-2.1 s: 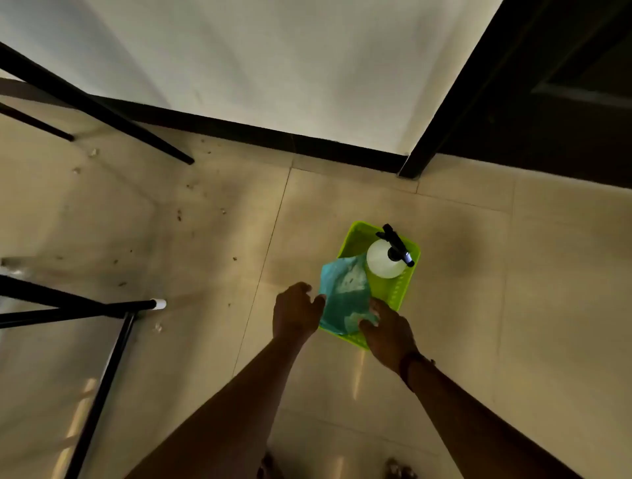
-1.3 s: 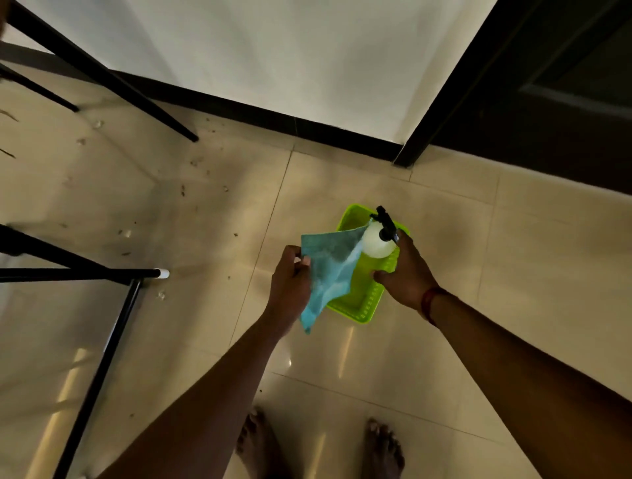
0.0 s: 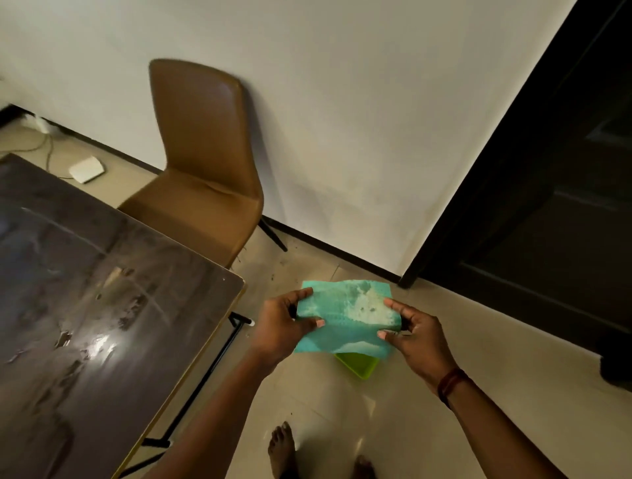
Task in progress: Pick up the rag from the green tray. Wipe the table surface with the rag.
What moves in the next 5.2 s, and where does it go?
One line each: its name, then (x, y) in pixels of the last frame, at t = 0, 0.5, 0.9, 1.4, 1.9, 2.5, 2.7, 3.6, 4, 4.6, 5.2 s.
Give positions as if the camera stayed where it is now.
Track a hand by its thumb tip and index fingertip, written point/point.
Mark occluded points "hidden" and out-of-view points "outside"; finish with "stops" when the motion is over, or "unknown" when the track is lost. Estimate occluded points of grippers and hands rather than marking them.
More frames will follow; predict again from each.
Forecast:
teal cleaning rag: (348, 317) (270, 327) (142, 394) (23, 426) (99, 350) (195, 303) (205, 299) (177, 307) (189, 284) (174, 272) (167, 305)
left hand: (324, 324)/(310, 290) (230, 338)/(218, 329) (51, 408)/(67, 391) outside (1, 392)/(52, 383) (133, 407)/(111, 403) (135, 405)/(114, 403) (152, 405)/(116, 400) (150, 410)/(115, 401) (161, 411)/(115, 400) (155, 415)/(112, 402)
right hand: (378, 337)/(383, 300) (324, 324)/(320, 308) (187, 323)/(188, 299) outside/(11, 394) (136, 367)/(99, 326) (198, 332)/(166, 309) (226, 315)/(182, 312) (178, 333)/(147, 319) (210, 297)/(172, 302) (187, 285)/(155, 284) (174, 329)/(140, 321)

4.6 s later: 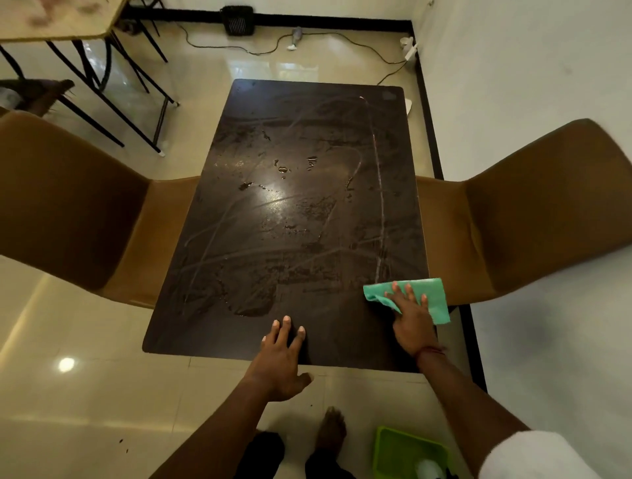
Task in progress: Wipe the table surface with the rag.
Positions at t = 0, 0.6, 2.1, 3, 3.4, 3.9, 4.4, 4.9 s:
teal cleaning rag: (409, 299) (381, 314) (356, 313) (312, 303) (266, 321) (251, 342) (222, 347) (206, 340)
left hand: (314, 373)/(301, 324) (310, 371)/(300, 323) (212, 309)/(220, 281) (180, 302)/(187, 277) (176, 307)/(183, 282) (179, 312)/(186, 286) (176, 315)/(189, 288) (164, 327)/(189, 287)
right hand: (404, 317)/(389, 289) (366, 332)/(357, 299) (349, 338)/(340, 302) (313, 334)/(296, 301) (274, 346)/(251, 323) (257, 382)/(234, 351) (217, 379)/(202, 349) (190, 402)/(182, 365)

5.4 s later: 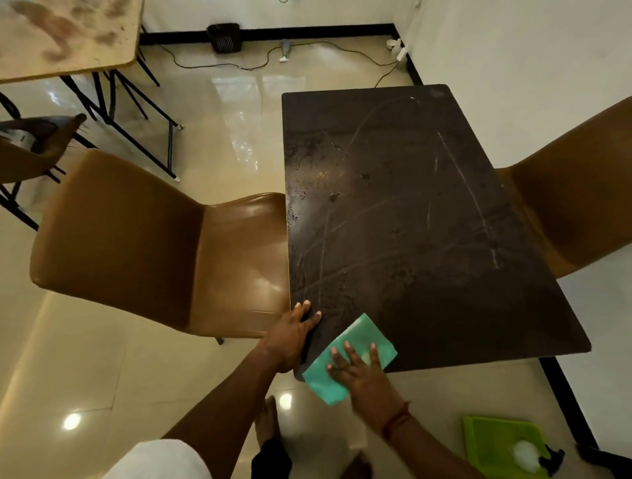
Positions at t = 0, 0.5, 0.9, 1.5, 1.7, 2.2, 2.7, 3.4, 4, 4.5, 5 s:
teal cleaning rag: (350, 358) (326, 354) (330, 335) (361, 295) (361, 297) (342, 289) (323, 274) (320, 250) (348, 253) (387, 245) (409, 256)
left hand: (303, 349)/(318, 305) (281, 322)/(309, 303) (287, 312)/(304, 276) (294, 309)/(299, 274) (296, 301)/(297, 273) (295, 307)/(296, 278) (298, 320)/(294, 292) (345, 350)/(331, 301) stops
right hand: (365, 420)/(337, 387) (335, 416)/(313, 377) (313, 393)/(305, 350) (359, 318)/(342, 291) (345, 308)/(342, 280) (330, 303)/(321, 279) (319, 287)/(302, 271) (315, 263)/(301, 249) (354, 266)/(331, 255) (388, 261)/(369, 243) (408, 278)/(390, 254)

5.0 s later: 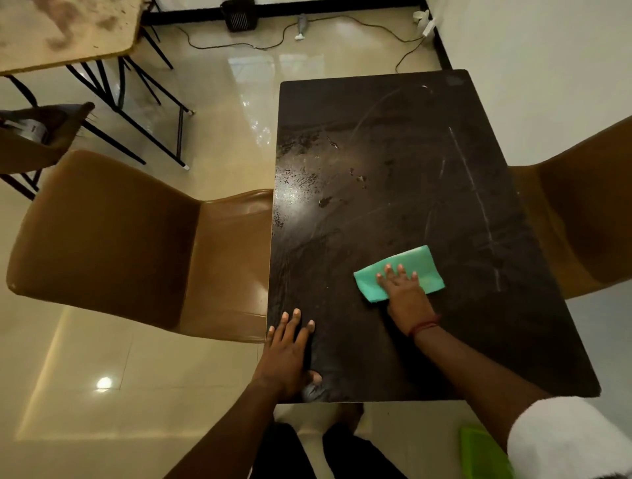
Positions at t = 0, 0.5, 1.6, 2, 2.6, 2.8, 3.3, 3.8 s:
teal cleaning rag: (400, 274) (393, 305) (490, 292) (513, 299) (541, 264) (513, 276) (514, 246) (496, 237)
left hand: (321, 374)/(310, 317) (322, 375)/(310, 316) (380, 325)/(349, 278) (393, 326)/(348, 282) (386, 325)/(348, 274) stops
right hand: (397, 298)/(380, 270) (391, 336)/(372, 306) (490, 314)/(469, 284) (524, 325)/(491, 303) (530, 280)/(515, 254) (519, 292)/(491, 270) (518, 260)/(492, 242) (502, 251)/(475, 234)

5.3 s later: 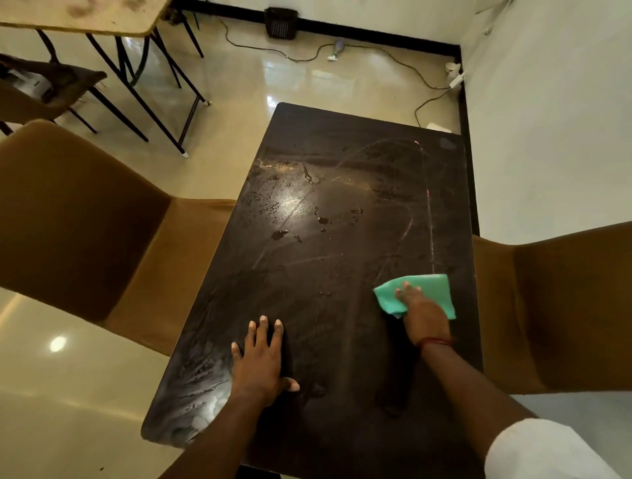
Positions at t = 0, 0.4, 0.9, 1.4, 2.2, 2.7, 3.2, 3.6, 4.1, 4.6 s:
teal cleaning rag: (417, 296) (361, 301) (365, 286) (351, 278) (285, 253) (267, 243) (256, 242) (268, 223) (296, 227) (328, 255)
left hand: (298, 383)/(275, 318) (298, 383)/(276, 317) (270, 328)/(248, 285) (238, 342)/(235, 279) (232, 337)/(232, 277) (233, 336)/(232, 277) (234, 336)/(234, 278) (235, 338)/(234, 276) (234, 338)/(232, 275) (280, 291)/(264, 249)
right hand: (410, 307)/(399, 286) (362, 317)/(344, 294) (360, 301)/(346, 278) (346, 289)/(339, 264) (279, 263)/(269, 245) (255, 248)/(252, 233) (246, 250)/(242, 234) (257, 222)/(257, 213) (286, 234)/(289, 220) (319, 265)/(311, 248)

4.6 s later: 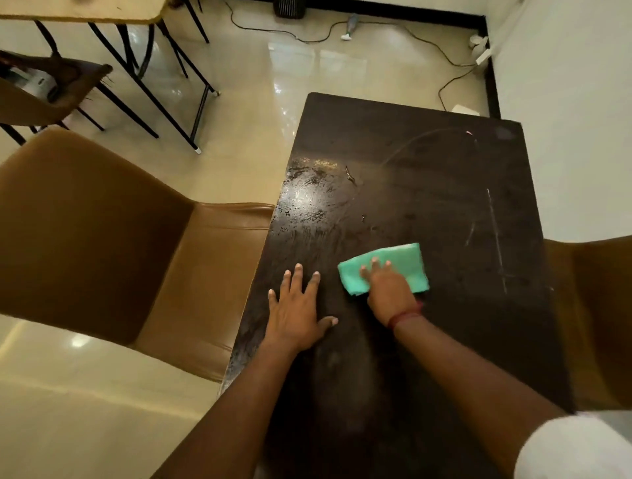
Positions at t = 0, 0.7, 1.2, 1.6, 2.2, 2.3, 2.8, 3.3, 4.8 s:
teal cleaning rag: (384, 270) (464, 268) (477, 302) (518, 294) (530, 288) (552, 270) (535, 250) (507, 240) (384, 225)
left hand: (336, 316)/(313, 267) (368, 313)/(341, 262) (368, 313)/(346, 260) (421, 328)/(394, 272) (419, 331)/(394, 270) (420, 329)/(394, 266) (415, 294)/(387, 243) (416, 294)/(389, 240) (313, 281)/(294, 232)
right hand: (376, 283)/(363, 261) (456, 276)/(443, 254) (470, 317)/(453, 287) (509, 303)/(497, 276) (527, 299)/(513, 271) (541, 276)/(534, 252) (519, 249)/(516, 233) (493, 244)/(486, 231) (368, 234)/(365, 218)

